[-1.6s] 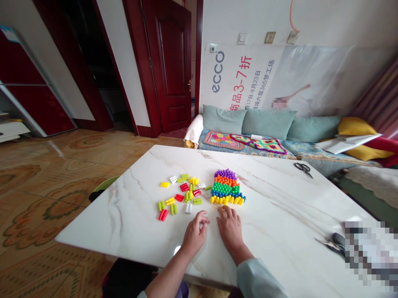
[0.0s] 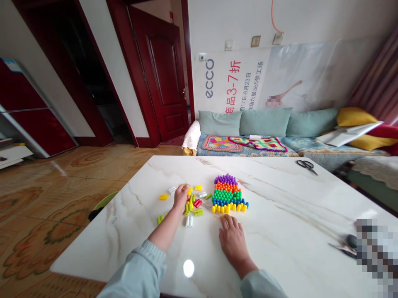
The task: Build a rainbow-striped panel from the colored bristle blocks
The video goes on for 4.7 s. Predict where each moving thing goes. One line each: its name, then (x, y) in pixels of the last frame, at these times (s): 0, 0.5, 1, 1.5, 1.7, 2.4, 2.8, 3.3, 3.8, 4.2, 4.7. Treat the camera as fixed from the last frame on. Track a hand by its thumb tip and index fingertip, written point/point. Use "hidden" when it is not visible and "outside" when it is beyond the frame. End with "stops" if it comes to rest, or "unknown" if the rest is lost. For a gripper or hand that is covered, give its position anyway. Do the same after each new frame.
yellow block: (189, 192) (207, 229) (218, 227) (237, 215) (235, 212) stops
left hand: (190, 186)/(191, 187) (212, 232)/(212, 224) (219, 233)/(213, 219) (217, 230)/(213, 222) (216, 230)/(213, 222) (214, 229)/(214, 223) (211, 230)/(216, 229) (174, 215)/(173, 206) (167, 197)/(168, 194) (167, 199)/(171, 199) (206, 231)/(212, 232)
right hand: (224, 228)/(220, 219) (214, 237)/(212, 231) (223, 230)/(219, 227) (241, 218)/(240, 217) (239, 216)/(240, 214) (235, 222)/(232, 217) (231, 225)/(230, 227) stops

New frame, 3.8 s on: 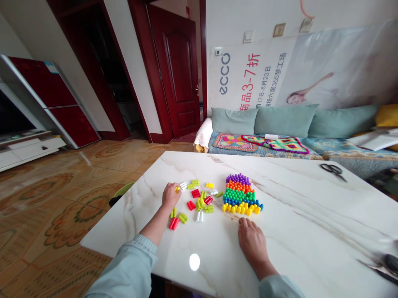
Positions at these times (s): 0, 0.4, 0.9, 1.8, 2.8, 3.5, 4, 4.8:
yellow block: (177, 190) hidden hidden (223, 224) (223, 224) (223, 224) (220, 220) (258, 214)
yellow block: (210, 185) (210, 185) (210, 185) (210, 185) (223, 220) (221, 211) stops
yellow block: (202, 202) (202, 202) (202, 202) (204, 203) hidden (206, 212) stops
left hand: (178, 192)/(180, 189) (179, 194)/(182, 194) (216, 228)/(223, 230) (205, 207)/(205, 203) (221, 222)/(224, 213) (213, 231)/(221, 217) stops
right hand: (243, 227)/(241, 228) (244, 227)/(240, 227) (243, 227)/(240, 227) (244, 227)/(240, 227) (243, 227)/(240, 227) (232, 232)/(229, 221) (225, 231)/(219, 224) (262, 217)/(260, 215)

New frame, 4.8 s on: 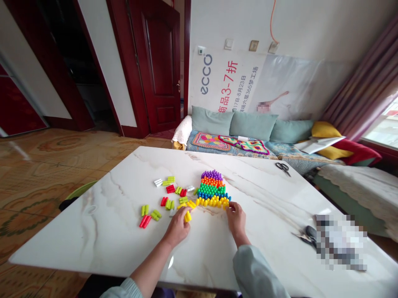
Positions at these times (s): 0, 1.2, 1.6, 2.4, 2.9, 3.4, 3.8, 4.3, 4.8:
yellow block: (188, 217) (191, 215) (222, 216) (228, 205) stops
yellow block: (192, 204) (192, 204) (192, 204) (192, 204) (192, 204) (188, 200) (199, 239) (209, 248) (217, 297)
left hand: (184, 224)/(193, 211) (187, 221)/(192, 204) (190, 224)/(194, 209) (187, 220)/(194, 209) (186, 218)/(191, 215) (183, 212)/(186, 210) stops
right hand: (229, 207)/(228, 205) (194, 220)/(188, 213) (223, 218)/(221, 214) (234, 207)/(233, 204) (204, 216)/(198, 212) (191, 217)/(185, 203) (204, 246)/(201, 248) (211, 255)/(210, 248) (224, 233)/(223, 235)

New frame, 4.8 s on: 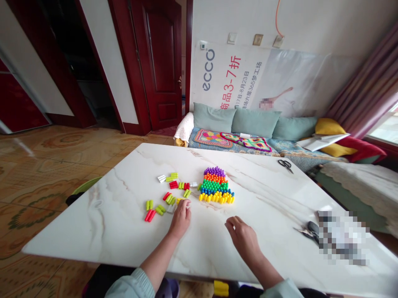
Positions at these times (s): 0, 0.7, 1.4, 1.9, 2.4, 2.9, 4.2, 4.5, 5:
yellow block: (180, 200) (180, 200) (180, 200) (187, 205) (193, 212) (217, 234) (215, 201) stops
left hand: (187, 209)/(191, 205) (188, 210)/(191, 204) (188, 210)/(193, 208) (188, 211)/(192, 207) (191, 215)/(194, 213) (215, 232)/(212, 231) (201, 228)/(204, 214) (200, 229)/(204, 216) (173, 206)/(174, 198)
right hand: (227, 228)/(226, 230) (233, 248)/(230, 248) (232, 249)/(230, 247) (232, 250)/(230, 247) (233, 249)/(230, 247) (216, 236)/(217, 234) (216, 216)/(213, 208) (213, 220)/(212, 209) (213, 221)/(212, 209)

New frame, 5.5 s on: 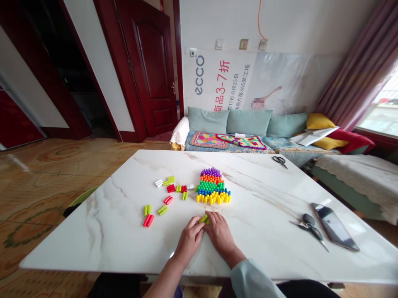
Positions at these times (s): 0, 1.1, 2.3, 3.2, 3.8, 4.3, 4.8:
lime green block: (205, 219) (221, 208) (218, 205) stops
lime green block: (162, 210) (162, 210) (162, 210) (162, 210) (160, 209) (177, 216) (188, 217)
white block: hidden hidden hidden (195, 230) (193, 223) (197, 224) (186, 220)
left hand: (199, 228)/(208, 225) (182, 215)/(187, 211) (185, 214)/(189, 215) (189, 214)/(194, 212) (169, 215)/(170, 204) (175, 220)/(179, 213) (187, 222)/(194, 215)
right hand: (207, 225)/(205, 213) (225, 212)/(225, 212) (217, 221)/(215, 225) (194, 235)/(192, 228) (201, 231)/(201, 217) (201, 235)/(197, 218) (205, 231)/(201, 222)

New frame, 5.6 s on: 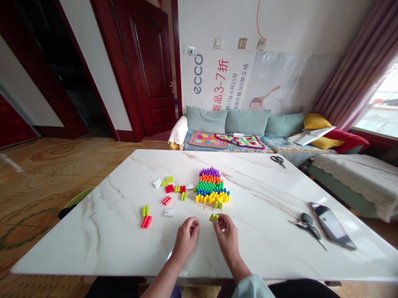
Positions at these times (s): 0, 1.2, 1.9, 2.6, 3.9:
lime green block: (214, 218) (222, 205) stops
lime green block: (184, 196) (184, 196) (185, 196) (191, 214) (191, 214)
lime green block: (146, 210) (146, 210) (146, 210) (148, 209) (183, 214)
lime green block: (177, 189) (177, 189) (177, 189) (177, 189) (180, 203)
left hand: (196, 227)/(199, 222) (195, 227)/(200, 224) (184, 203)/(187, 195) (147, 212)/(146, 207) (183, 199)/(182, 196)
right hand: (217, 220)/(217, 218) (225, 217)/(217, 211) (217, 220)/(213, 222) stops

